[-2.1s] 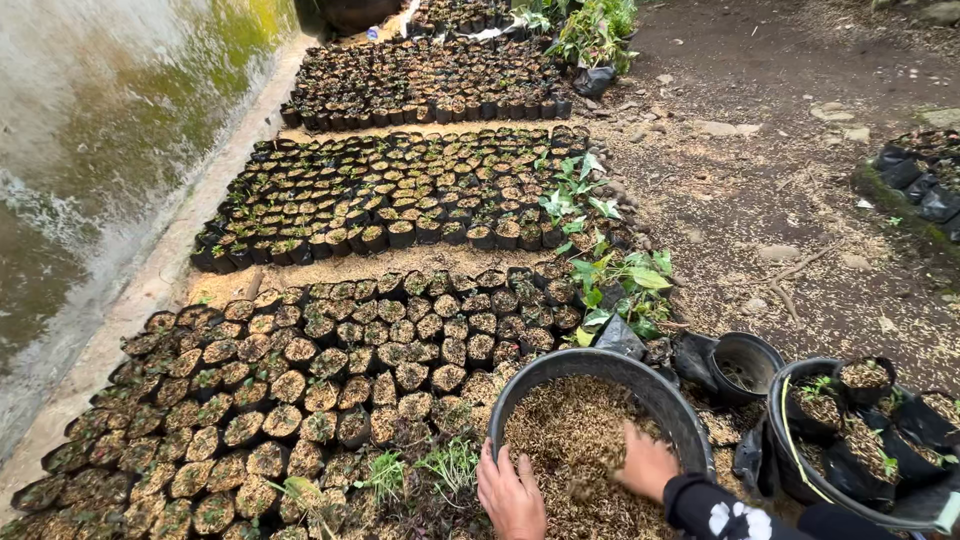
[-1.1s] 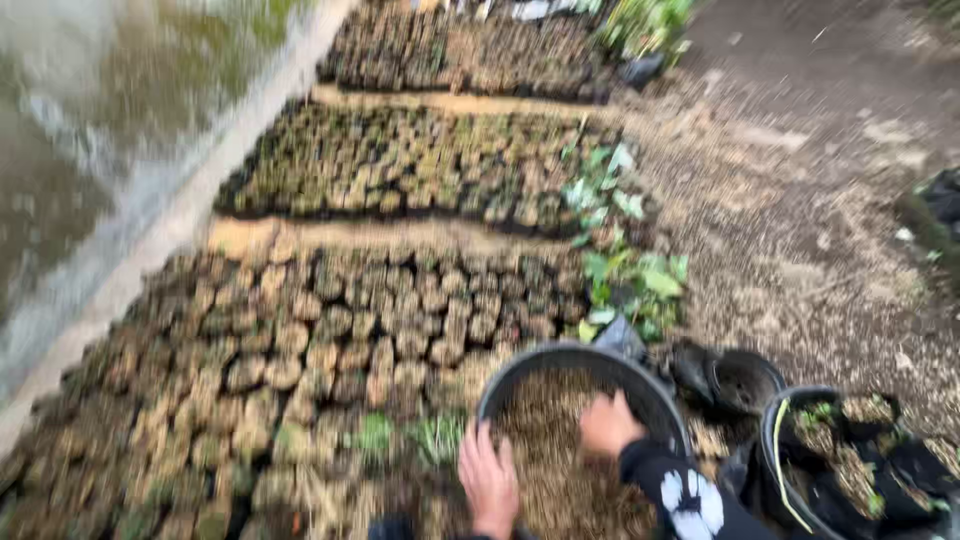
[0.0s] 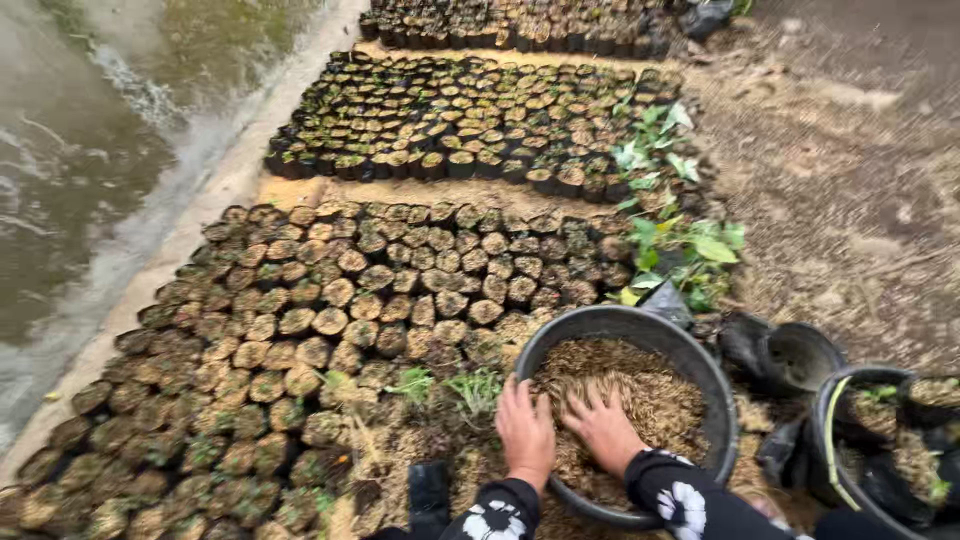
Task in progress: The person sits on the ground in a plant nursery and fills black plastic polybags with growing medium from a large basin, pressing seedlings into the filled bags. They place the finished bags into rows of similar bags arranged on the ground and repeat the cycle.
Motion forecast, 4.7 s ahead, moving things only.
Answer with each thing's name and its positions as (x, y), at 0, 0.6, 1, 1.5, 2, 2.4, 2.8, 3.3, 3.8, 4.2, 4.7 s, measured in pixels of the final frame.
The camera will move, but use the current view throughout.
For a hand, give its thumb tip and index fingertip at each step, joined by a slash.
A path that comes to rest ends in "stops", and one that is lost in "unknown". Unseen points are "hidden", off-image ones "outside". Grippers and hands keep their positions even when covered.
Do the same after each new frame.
stack of flat black polybags: (429, 495) (429, 495) (429, 495) (435, 484) (432, 474) (479, 447) (528, 469) (543, 473) (536, 467) stops
left hand: (542, 395)/(524, 381) (525, 401)/(512, 386) (416, 462)/(381, 462) (460, 495)/(402, 462) (435, 449)/(396, 435) (456, 427)/(466, 410) (501, 439)/(518, 434) (530, 441)/(547, 441) (521, 440)/(540, 441) (533, 443)/(546, 443) (531, 444)/(541, 444)
right hand: (585, 432)/(563, 410) (603, 395)/(623, 375) (594, 393)/(621, 365) (558, 460)/(543, 415) (645, 386)/(636, 369) (641, 397)/(639, 382) (582, 444)/(568, 428) (561, 449)/(556, 440) (562, 460)/(550, 447) (560, 444)/(555, 437) (554, 464)/(545, 449)

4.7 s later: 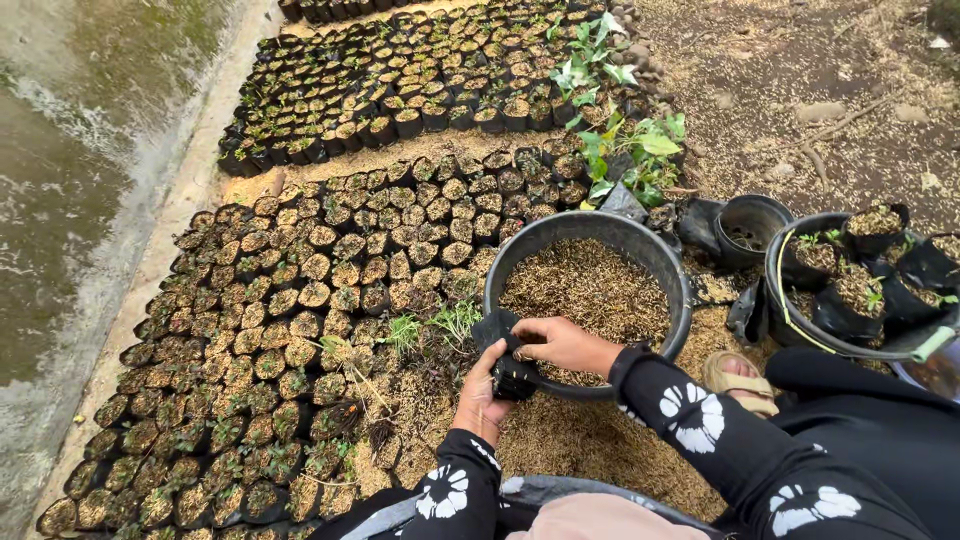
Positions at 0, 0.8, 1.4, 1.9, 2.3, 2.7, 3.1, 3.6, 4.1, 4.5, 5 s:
stack of flat black polybags: (507, 355) (450, 350) (410, 465) (410, 465) (410, 465) (410, 465) (410, 465) (410, 465) (410, 465) hidden hidden
single black polybag: hidden (599, 270) (555, 307) (530, 335) (535, 348) (539, 343) (543, 333) (557, 335) (556, 340) (568, 339) (574, 318)
left hand: (501, 342)/(512, 342) (441, 343)/(448, 341) (494, 328)/(496, 326) (522, 336)/(523, 336) (529, 332)/(531, 335) (530, 333)/(532, 338) (545, 338)/(538, 347) (544, 345)/(534, 341) (543, 356)/(550, 354) (548, 350)/(550, 336) (556, 342)/(564, 335)
right hand: (521, 351)/(513, 342) (612, 261)/(605, 254) (581, 292)/(570, 280) (554, 312)/(548, 293) (538, 337)/(533, 332) (550, 326)/(542, 325) (549, 329)/(547, 320) (558, 337)/(557, 320) (570, 337)/(565, 319) (582, 339)/(571, 302) (581, 305)/(574, 285)

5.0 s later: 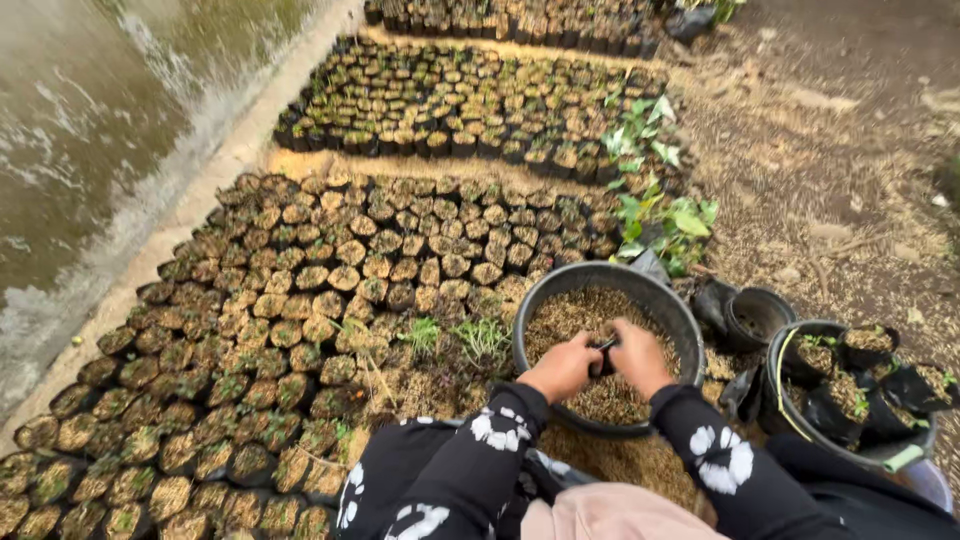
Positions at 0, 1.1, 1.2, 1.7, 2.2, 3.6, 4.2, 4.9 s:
single black polybag: (603, 357) (567, 327) (568, 325) (585, 335) (589, 331) (546, 308) (557, 313) (585, 327)
left hand: (585, 374)/(593, 370) (543, 331)/(553, 316) (544, 332)/(553, 313) (574, 343)/(580, 327) (587, 347)/(582, 336) (552, 325)/(544, 317) (561, 329)/(553, 317) (580, 346)/(585, 316)
right hand: (609, 347)/(606, 328) (592, 391)/(580, 362) (598, 375)/(592, 354) (616, 321)/(619, 299) (597, 329)/(591, 309) (606, 367)/(630, 364) (616, 360)/(609, 348) (592, 331)/(586, 306)

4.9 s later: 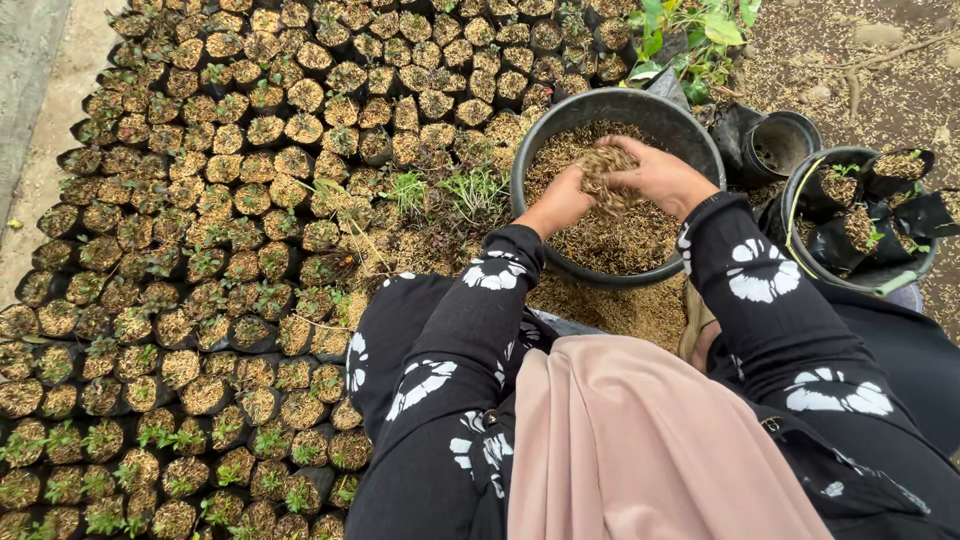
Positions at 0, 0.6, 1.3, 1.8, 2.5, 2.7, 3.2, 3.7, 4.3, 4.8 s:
single black polybag: (597, 174) (576, 166) (566, 171) (577, 154) (610, 154) (632, 167) (634, 144) (626, 161) (631, 158) (613, 163)
left hand: (590, 197)/(596, 161) (574, 179)/(568, 148) (566, 182)/(553, 155) (574, 166)/(551, 139) (610, 172)/(611, 161) (621, 187)/(629, 163) (619, 146)/(612, 132) (598, 136)/(610, 148) (621, 127)/(597, 119) (616, 174)/(586, 147)
right hand: (608, 179)/(601, 148) (621, 174)/(622, 161) (616, 230)/(625, 211) (619, 241)/(622, 230) (645, 144)/(637, 116) (650, 175)/(630, 140) (661, 156)/(649, 127) (662, 141)/(655, 116) (652, 129)/(652, 100) (642, 166)/(648, 146)

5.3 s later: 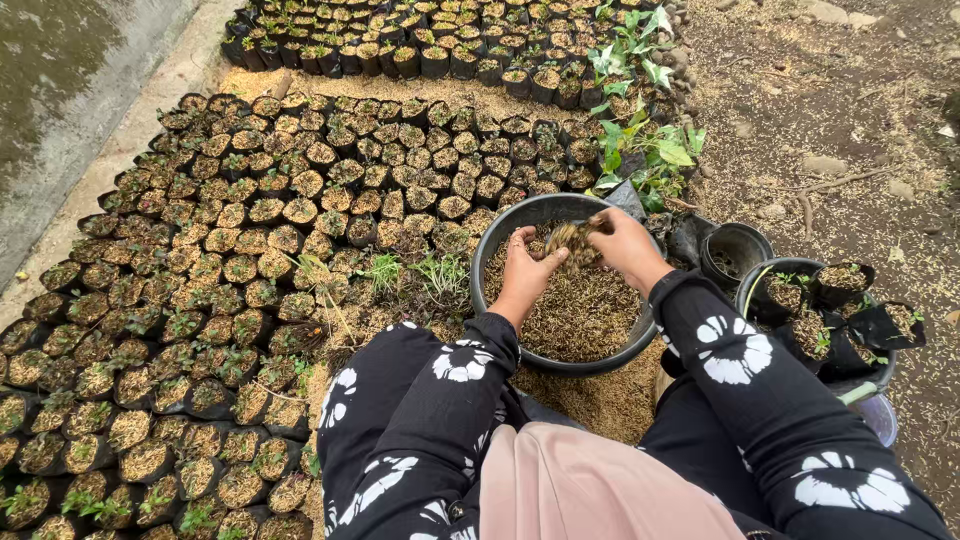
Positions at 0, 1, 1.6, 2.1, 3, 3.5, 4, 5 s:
single black polybag: (557, 245) (556, 248) (553, 255) (560, 248) (512, 247) (520, 246) (525, 260) (535, 256)
left hand: (563, 253)/(536, 232) (551, 248)/(552, 239) (552, 261)/(545, 244) (552, 256)/(535, 241) (508, 246)/(493, 232) (518, 236)/(506, 232) (525, 264)/(513, 247) (522, 260)/(529, 247)
right hand: (588, 238)/(589, 224) (581, 233)/(579, 209) (574, 238)/(569, 217) (575, 251)/(573, 227) (576, 242)/(582, 235) (529, 347)/(529, 326) (580, 264)/(566, 240) (563, 245)/(564, 213)

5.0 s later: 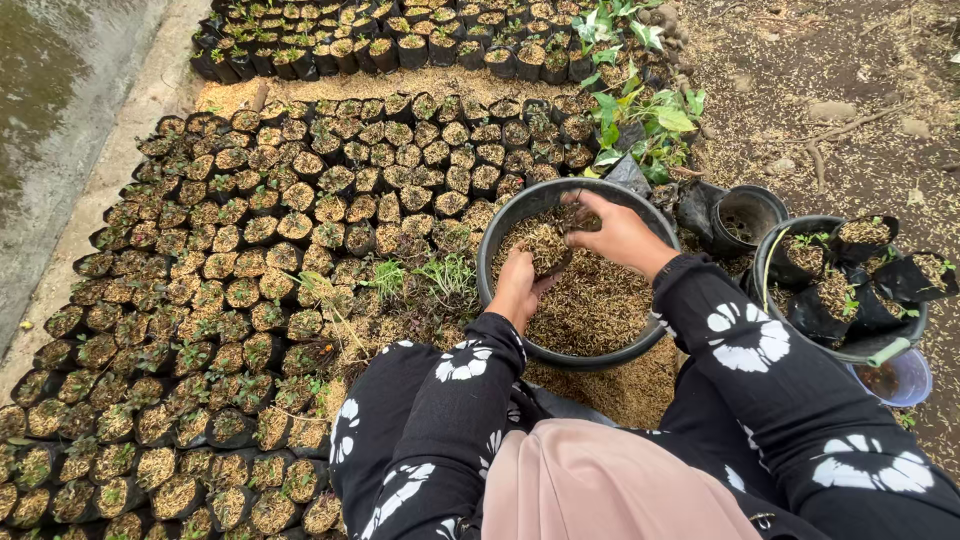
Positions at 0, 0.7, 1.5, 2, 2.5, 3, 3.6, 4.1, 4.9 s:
single black polybag: (542, 249) (565, 268) (532, 255) (535, 253) (543, 254) (559, 275) (542, 291) (535, 297) (549, 307)
left hand: (529, 255)/(534, 241) (561, 273)/(559, 246) (527, 252)/(499, 238) (528, 256)/(509, 238) (540, 261)/(532, 235) (559, 290)/(548, 254) (552, 307)/(526, 275) (499, 280)/(495, 270) (445, 289)/(438, 290)
right hand: (571, 240)/(569, 204) (582, 264)/(570, 231) (587, 285)/(576, 275) (582, 300)/(570, 297) (562, 241)/(557, 213) (576, 284)/(555, 256) (562, 293)/(550, 271) (550, 293)/(537, 279) (569, 256)/(568, 246)

